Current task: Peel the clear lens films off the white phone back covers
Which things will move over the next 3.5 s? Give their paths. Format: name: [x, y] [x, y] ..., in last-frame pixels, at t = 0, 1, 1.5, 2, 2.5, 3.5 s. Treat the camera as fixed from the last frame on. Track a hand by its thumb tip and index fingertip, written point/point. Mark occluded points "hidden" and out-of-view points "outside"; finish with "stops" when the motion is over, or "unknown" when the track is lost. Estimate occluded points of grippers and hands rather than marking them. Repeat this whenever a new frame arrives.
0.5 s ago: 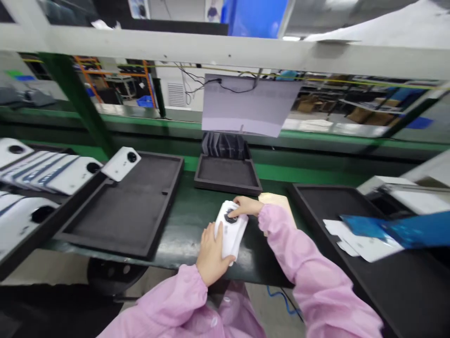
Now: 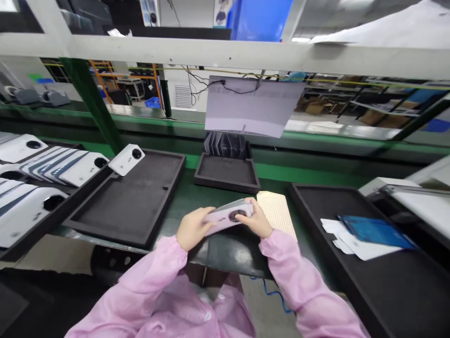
stack of white phone back covers with blue insides: [228, 216] [215, 207] [155, 187] [134, 169] [132, 160] [133, 163]
left hand: [216, 225]/[217, 211] [191, 193]/[186, 189] [155, 183]/[154, 184] [135, 168]/[133, 160] [137, 156]/[137, 153] [137, 164]/[136, 157]
right hand: [235, 216]/[240, 206] [219, 216]/[223, 209] [160, 203]/[151, 193] unknown

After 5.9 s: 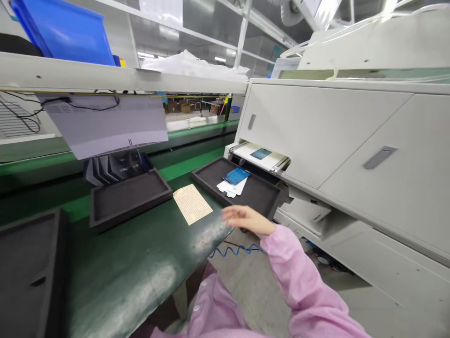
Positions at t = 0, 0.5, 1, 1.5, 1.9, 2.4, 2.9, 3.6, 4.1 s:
bunch of white phone back covers with blue insides: [237, 176] [236, 173] [245, 161] [214, 191] [191, 240] [151, 237] [151, 238] [151, 234] [158, 237]
white phone back cover: [235, 186] [235, 186] [235, 186] [235, 186] [235, 186] [235, 181] [216, 195] [156, 236] [160, 237]
white phone back cover with blue inside: [261, 153] [261, 153] [261, 153] [261, 153] [261, 153] [261, 153] [261, 153] [261, 153] [245, 160]
right hand: [229, 222]/[222, 212] [234, 177]/[236, 174] [238, 165]/[240, 162] [234, 193]/[229, 187] [200, 211]/[196, 213] [239, 175]/[243, 174] unknown

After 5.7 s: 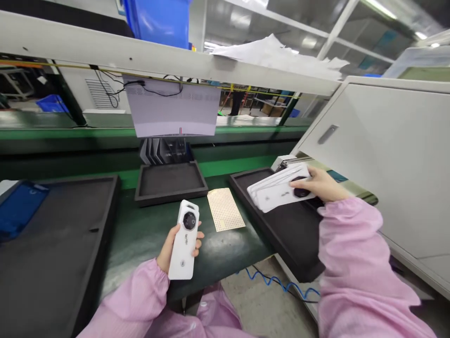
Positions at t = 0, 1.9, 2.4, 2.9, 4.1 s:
bunch of white phone back covers with blue insides: [185, 240] [184, 219] [182, 237] [183, 226] [186, 227]
left hand: [184, 223]/[201, 222] [197, 239]/[185, 210] [167, 235]/[199, 243] [190, 246]/[183, 216] [186, 241]/[193, 230]
right hand: [287, 181]/[287, 174] [176, 238]/[179, 195] [193, 214]/[176, 199] [178, 222]/[185, 192] [193, 212]/[190, 190]

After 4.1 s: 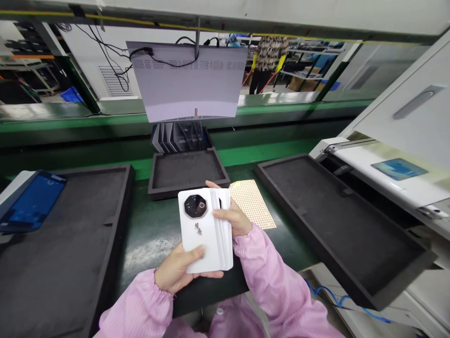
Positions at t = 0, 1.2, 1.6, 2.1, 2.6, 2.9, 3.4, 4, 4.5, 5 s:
bunch of white phone back covers with blue insides: [205, 230] [206, 227] [204, 225] [203, 223] [216, 230] [215, 230] [207, 228] [211, 243] [202, 226] [195, 224]
left hand: [205, 247]/[212, 232] [204, 245]/[209, 224] [202, 242]/[203, 220] [204, 241]/[207, 221] [210, 252]/[220, 248] [208, 253]/[219, 248] [209, 248]/[212, 240] [195, 254]/[221, 244] [199, 243]/[203, 232] [189, 235]/[189, 218]
right hand: [213, 213]/[208, 183] [219, 211]/[213, 180] [222, 207]/[214, 180] [216, 214]/[213, 180] [231, 240]/[211, 206] [230, 241]/[212, 206] [215, 240]/[204, 199] [212, 236]/[201, 221] [206, 217]/[202, 205] [205, 209]/[203, 202]

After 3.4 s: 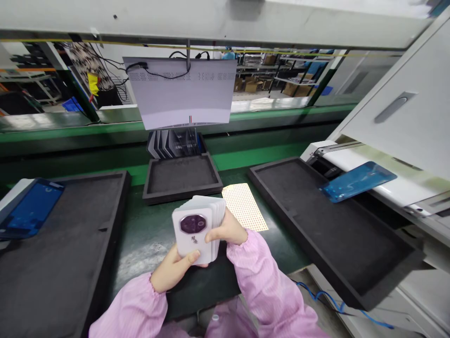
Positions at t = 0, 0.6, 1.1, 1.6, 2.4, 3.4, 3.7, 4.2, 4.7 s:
bunch of white phone back covers with blue insides: [198, 231] [200, 245] [193, 229] [186, 227] [184, 227] [191, 237] [195, 230] [191, 262] [156, 213]
left hand: [200, 251]/[203, 243] [184, 256]/[211, 247] [189, 246]/[195, 235] [180, 238]/[182, 223] [168, 231]/[182, 219] [199, 253]/[199, 233] [203, 251]/[206, 232] [150, 245]/[193, 264] [164, 217]/[173, 209]
right hand: [203, 242]/[193, 203] [199, 238]/[192, 224] [196, 220]/[193, 209] [195, 212]/[194, 206] [198, 209]/[198, 202] [188, 255]/[194, 210] [192, 249]/[192, 228] [206, 243]/[205, 231] [177, 222]/[182, 214]

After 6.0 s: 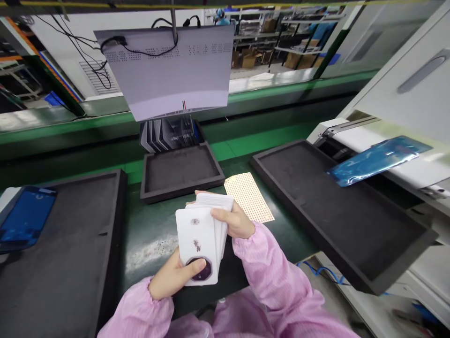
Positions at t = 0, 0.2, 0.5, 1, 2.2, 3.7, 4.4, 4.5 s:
bunch of white phone back covers with blue insides: [202, 239] [203, 241] [202, 239] [206, 235] [150, 269] [166, 257] [177, 262] [177, 262]
clear lens film: hidden hidden hidden hidden [140, 239] hidden [196, 205] [187, 206]
left hand: [205, 259]/[208, 243] [204, 263]/[209, 247] [203, 262]/[207, 247] [199, 245]/[200, 233] [138, 273]/[159, 239] [164, 284]/[185, 257] [169, 298]/[200, 270] [170, 298]/[201, 270]
right hand: [212, 213]/[197, 193] [218, 213]/[201, 193] [213, 204]/[202, 187] [211, 211]/[205, 180] [166, 277]/[164, 265] [176, 281]/[176, 304] [205, 201]/[201, 203] [203, 201]/[198, 204]

